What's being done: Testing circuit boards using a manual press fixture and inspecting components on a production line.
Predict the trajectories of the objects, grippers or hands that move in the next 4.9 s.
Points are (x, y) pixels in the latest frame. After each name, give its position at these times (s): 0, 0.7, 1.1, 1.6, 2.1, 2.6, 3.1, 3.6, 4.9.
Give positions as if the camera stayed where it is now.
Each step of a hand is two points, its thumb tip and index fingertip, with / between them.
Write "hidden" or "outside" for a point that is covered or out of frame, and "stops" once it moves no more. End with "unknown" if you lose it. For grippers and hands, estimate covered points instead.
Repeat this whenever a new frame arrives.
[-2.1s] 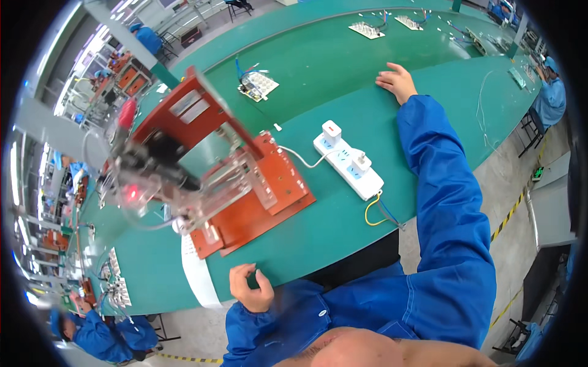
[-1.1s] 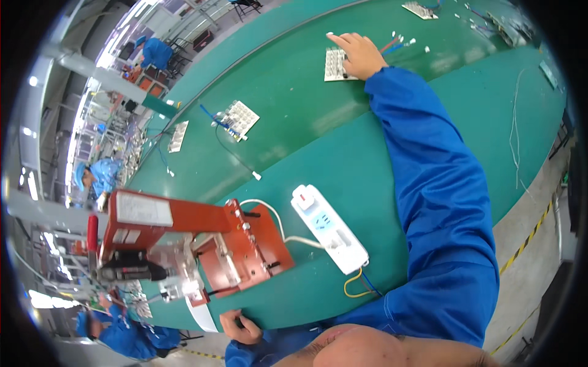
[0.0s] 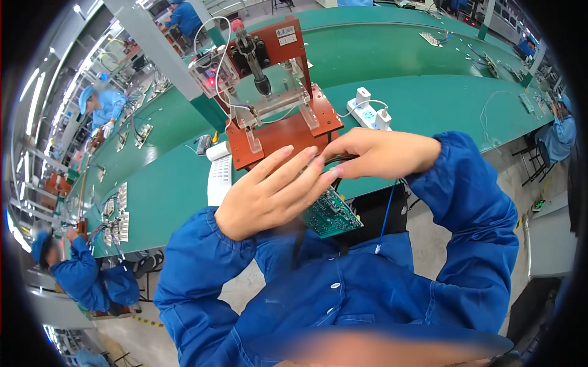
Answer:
circuit board with wires: (328, 211) (292, 147) (282, 125) (281, 123) (276, 126) stops
red press lever handle: (238, 27) (238, 27) (238, 27) (208, 15) (280, 94) (280, 94) (280, 94) (280, 94) (285, 80)
left hand: (298, 189)/(327, 172) (266, 187)/(247, 147) (206, 67)/(200, 58) (237, 27)/(236, 19) (257, 204)/(256, 191) (261, 217)/(261, 209) (259, 218)/(260, 211) (260, 217)/(261, 209) (262, 213)/(263, 206)
right hand: (338, 176)/(320, 161) (287, 168)/(279, 169) (273, 135)/(272, 153) (275, 136)/(277, 154) (292, 168)/(295, 141) (310, 173)/(311, 145) (311, 174)/(310, 150) (312, 174)/(310, 150) (252, 95)/(250, 56)

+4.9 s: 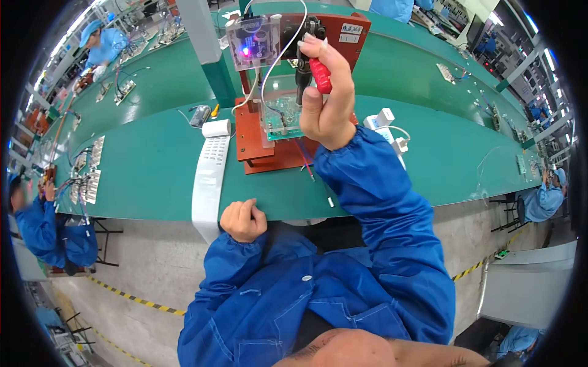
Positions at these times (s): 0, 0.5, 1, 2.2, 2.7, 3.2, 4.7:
circuit board with wires: (285, 121) (285, 121) (285, 121) (313, 207) (312, 215) stops
red press lever handle: (320, 75) (323, 75) outside hidden hidden hidden (300, 1)
left hand: (248, 207)/(251, 200) (248, 205)/(251, 200) (249, 205)/(252, 199) (295, 244)/(293, 197) (303, 235)/(305, 194) (302, 235)/(304, 194) (305, 233)/(302, 190)
right hand: (301, 87)/(318, 43) (316, 92)/(322, 53) outside (323, 186)/(313, 173) (339, 202)/(341, 197) (337, 204)/(339, 202) (333, 230)/(333, 188)

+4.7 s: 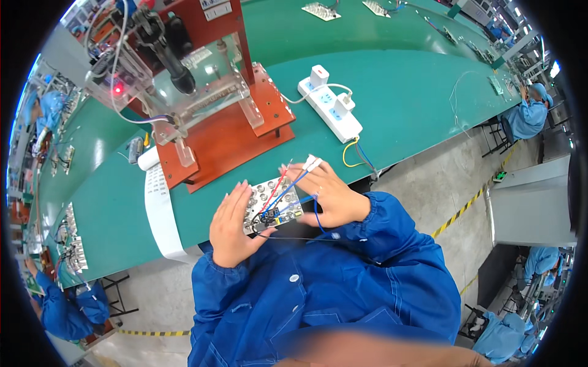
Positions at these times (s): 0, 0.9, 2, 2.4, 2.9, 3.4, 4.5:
circuit board with wires: (272, 205) (322, 38) hidden hidden hidden hidden hidden
circuit board with wires: (321, 11) (321, 11) (294, 25) (280, 87) (287, 307) (245, 192) (219, 116)
red press lever handle: (147, 3) (147, 3) (147, 3) (147, 3) hidden hidden (158, 62)
left hand: (271, 229)/(249, 187) (222, 226)/(220, 217) (222, 219)/(222, 211) (222, 218)/(213, 206) (248, 233)/(278, 212) (226, 212)/(200, 157) (161, 44)/(159, 20)
right hand: (300, 216)/(282, 173) (317, 49)/(340, 42) (316, 39)/(320, 38) (369, 95)/(366, 89) (297, 212)/(289, 204) (234, 208)/(223, 191) (206, 130)/(207, 122)

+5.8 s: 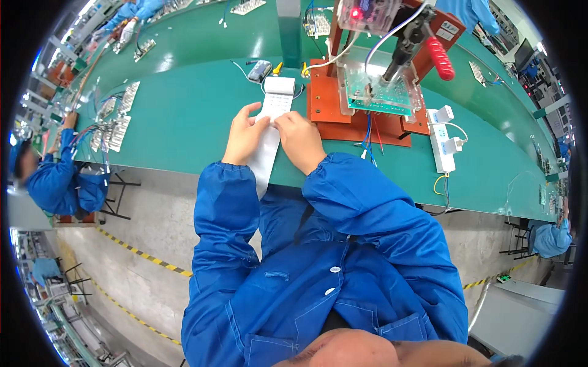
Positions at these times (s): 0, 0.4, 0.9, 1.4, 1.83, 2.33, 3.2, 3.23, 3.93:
circuit board with wires: (379, 95) (379, 95) (379, 95) (379, 95) (379, 95) (379, 95) (385, 140) (380, 149) (363, 186)
red press lever handle: (440, 58) (440, 58) (424, 63) (412, 60) (409, 65) outside stops
left hand: (267, 120)/(261, 107) (299, 169)/(298, 165) (309, 175)/(312, 171) (305, 174)/(309, 170) (306, 175)/(311, 168) (308, 173)/(312, 168) (320, 187)/(311, 159) (329, 191)/(316, 158) (352, 202)/(362, 161)
right hand: (277, 128)/(277, 125) (413, 123)/(431, 95) (415, 76)/(433, 47) (400, 73)/(435, 47) (411, 65)/(433, 36) outside (411, 142)/(410, 117) (407, 146)/(405, 115) (386, 180)/(388, 181)

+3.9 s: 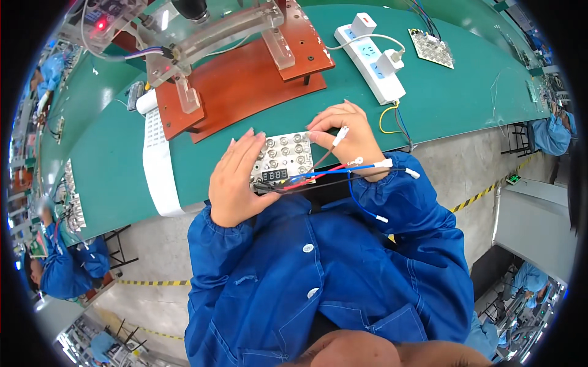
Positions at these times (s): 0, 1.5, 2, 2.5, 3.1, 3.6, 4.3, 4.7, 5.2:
circuit board with wires: (282, 161) (271, 169) (107, 138) hidden hidden hidden hidden hidden hidden
circuit board with wires: (432, 49) (432, 49) (432, 49) (432, 49) (435, 43) (423, 217) (341, 151) (295, 218) (253, 144)
left hand: (279, 183)/(264, 136) (276, 198)/(273, 182) (89, 134)/(95, 141) (97, 126)/(98, 120) (191, 162)/(170, 131) (358, 143)/(372, 132) (276, 194)/(263, 153) (269, 206)/(318, 191) (257, 176)/(211, 121)
right hand: (312, 139)/(316, 138) (319, 143)/(313, 123) (321, 142)/(322, 123) (425, 77)/(439, 62) (424, 66)/(458, 29) (418, 303)/(468, 160) (383, 141)/(358, 123) (322, 222)/(279, 189) (259, 204)/(246, 158)

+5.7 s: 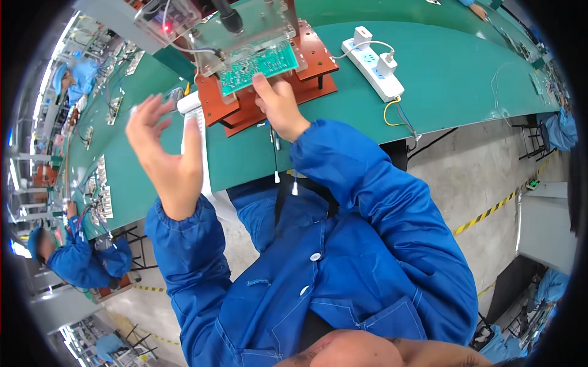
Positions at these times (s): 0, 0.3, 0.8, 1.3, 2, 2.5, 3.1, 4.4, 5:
circuit board with wires: (259, 69) (255, 66) (260, 65) (264, 73) (268, 76) (262, 75) (263, 72) (258, 71) (251, 78)
red press lever handle: hidden hidden (202, 10) (242, 22) (242, 22) (242, 22) (242, 22) (242, 22) outside
right hand: (255, 76)/(254, 96) (254, 73)/(251, 91) (249, 83)/(248, 75) (266, 93)/(268, 85) (269, 95)/(271, 98) (265, 94)/(266, 96) (270, 89)/(271, 101) (261, 91)/(259, 90) (255, 92)/(259, 88)

